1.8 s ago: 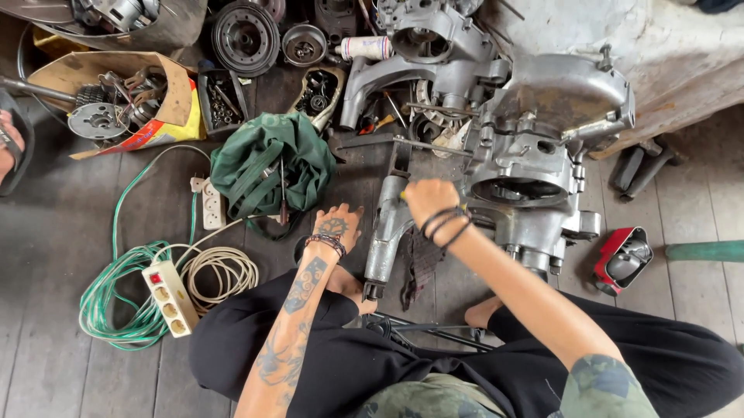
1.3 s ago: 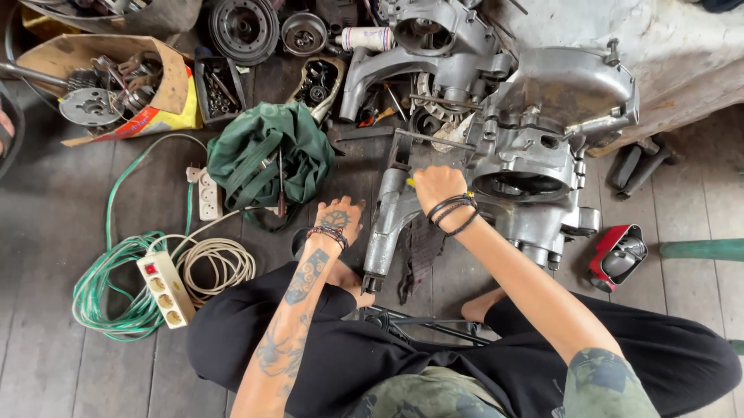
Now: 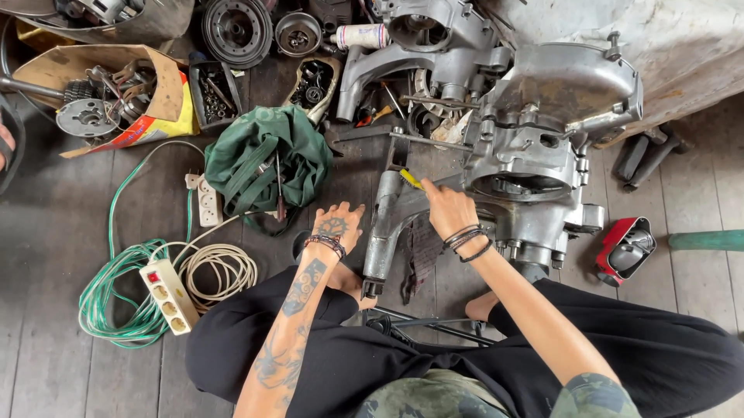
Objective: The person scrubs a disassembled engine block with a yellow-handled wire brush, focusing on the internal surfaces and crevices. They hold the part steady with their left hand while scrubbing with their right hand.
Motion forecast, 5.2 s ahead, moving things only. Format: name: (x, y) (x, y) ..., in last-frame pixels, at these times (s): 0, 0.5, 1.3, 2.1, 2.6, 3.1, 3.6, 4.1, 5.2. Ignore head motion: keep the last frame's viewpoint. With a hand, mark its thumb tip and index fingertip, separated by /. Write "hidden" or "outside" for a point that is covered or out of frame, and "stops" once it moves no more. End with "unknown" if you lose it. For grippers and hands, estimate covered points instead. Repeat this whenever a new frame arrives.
yellow-handled wire brush: (428, 193) (415, 194) (409, 176) (405, 264) (425, 243) (426, 254) (422, 258) stops
left hand: (358, 232)/(362, 207) (356, 230)/(360, 207) (366, 233)/(354, 218) (349, 250)/(365, 256) (347, 252)/(367, 257) (353, 252)/(369, 259) (354, 250)/(368, 259) (374, 252)/(366, 259) (367, 247)/(367, 256)
right hand: (433, 196)/(427, 186) (417, 197)/(412, 190) (396, 173)/(391, 172) (411, 268)/(409, 269) (418, 243)/(419, 241) (409, 253)/(418, 257) (401, 262)/(412, 267) (401, 265)/(414, 267) (405, 265)/(419, 269)

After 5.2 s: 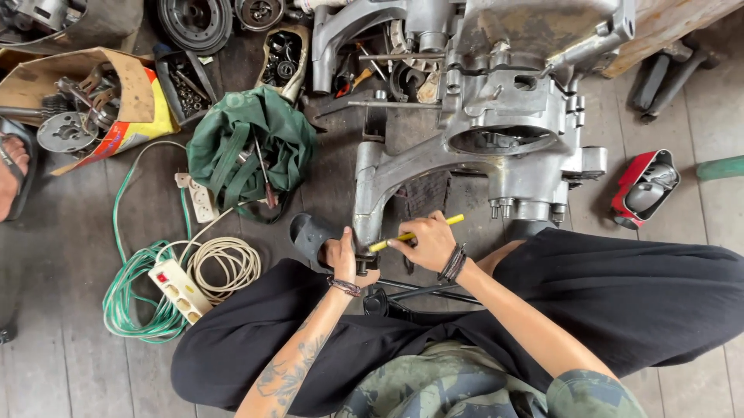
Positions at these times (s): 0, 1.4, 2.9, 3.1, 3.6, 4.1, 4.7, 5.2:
yellow-handled wire brush: (413, 235) (343, 182) (403, 262) (417, 266) (419, 259) (416, 222) (417, 212) (419, 188)
silver engine block with swing arm: (507, 125) (515, 119) (521, 120) (515, 121) (512, 119) (517, 120) (519, 115) (523, 116)
left hand: (352, 226)/(358, 234) (328, 228)/(334, 228) (329, 231)/(357, 226) (328, 231)/(359, 226) (329, 230)/(359, 226) (344, 226)/(363, 226) (364, 221)/(364, 225) (376, 221)/(365, 225)
right hand: (392, 241)/(407, 243) (329, 211)/(335, 211) (382, 256)/(398, 264) (393, 256)/(409, 264) (395, 253)/(411, 260) (392, 227)/(405, 225) (397, 207)/(412, 208) (395, 186)/(404, 183)

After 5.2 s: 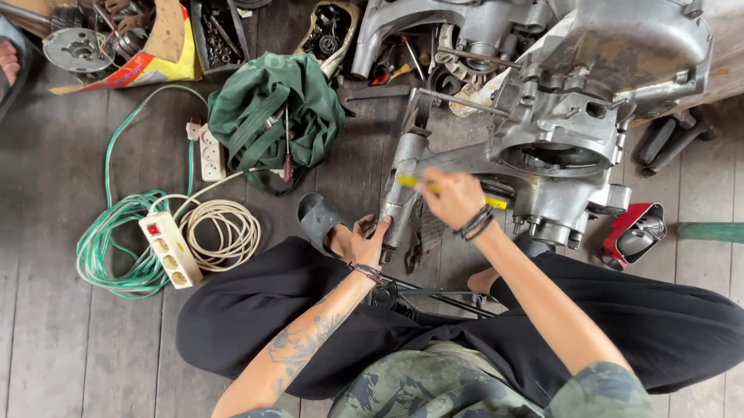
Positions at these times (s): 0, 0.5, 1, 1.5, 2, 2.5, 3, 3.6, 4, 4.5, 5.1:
yellow-handled wire brush: (446, 192) (442, 166) (437, 161) (453, 176) (455, 201) (487, 198) (449, 221) (438, 224) (460, 211) (481, 207) (426, 226)
silver engine block with swing arm: (558, 144) (561, 145) (561, 146) (563, 154) (553, 156) (543, 157) (530, 157) (556, 152) (557, 150) (550, 148) (565, 161)
left hand: (389, 215)/(374, 217) (390, 217)/(374, 218) (391, 218)/(378, 219) (389, 222)/(378, 223) (377, 223)/(376, 228) (373, 219)/(370, 225) (367, 218)/(365, 229) (376, 220)/(374, 224) (382, 218)/(375, 221) (379, 220)/(371, 223) (421, 219)/(418, 206)
right hand: (423, 184)/(432, 183) (415, 174)/(418, 165) (409, 173)/(412, 163) (423, 180)/(431, 177) (432, 192)/(443, 189) (460, 181)/(467, 188) (436, 202)/(444, 203) (424, 204)/(435, 210) (446, 193)/(453, 199) (464, 186)/(472, 193) (431, 250)/(423, 218)

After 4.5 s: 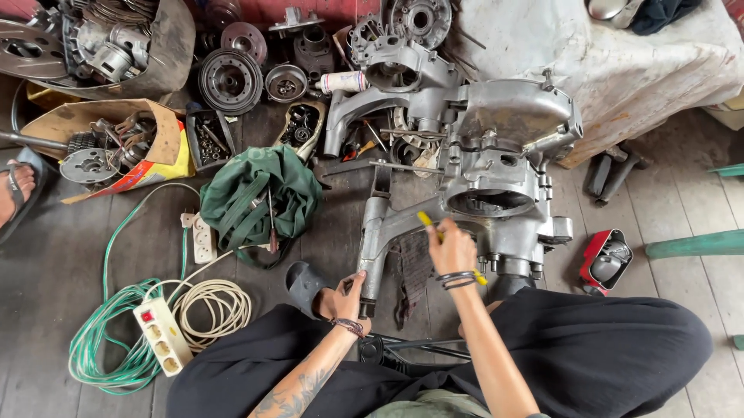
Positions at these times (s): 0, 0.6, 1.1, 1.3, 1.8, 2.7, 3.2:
yellow-handled wire brush: (449, 246) (398, 264) (387, 224) (397, 210) (368, 231) (343, 225) (330, 225)
silver engine block with swing arm: (495, 189) (496, 196) (507, 202) (504, 197) (493, 200) (474, 192) (474, 192)
left hand: (365, 273)/(359, 278) (395, 260)/(393, 252) (386, 227)/(380, 226) (400, 213)/(395, 211) (376, 232)/(375, 228) (350, 226)/(351, 220) (356, 223)/(352, 224)
right hand: (431, 230)/(440, 235) (405, 284)/(394, 257) (583, 234)/(582, 212) (576, 261)/(574, 238) (555, 282)/(548, 261) (526, 280)/(517, 261) (531, 285)/(521, 267)

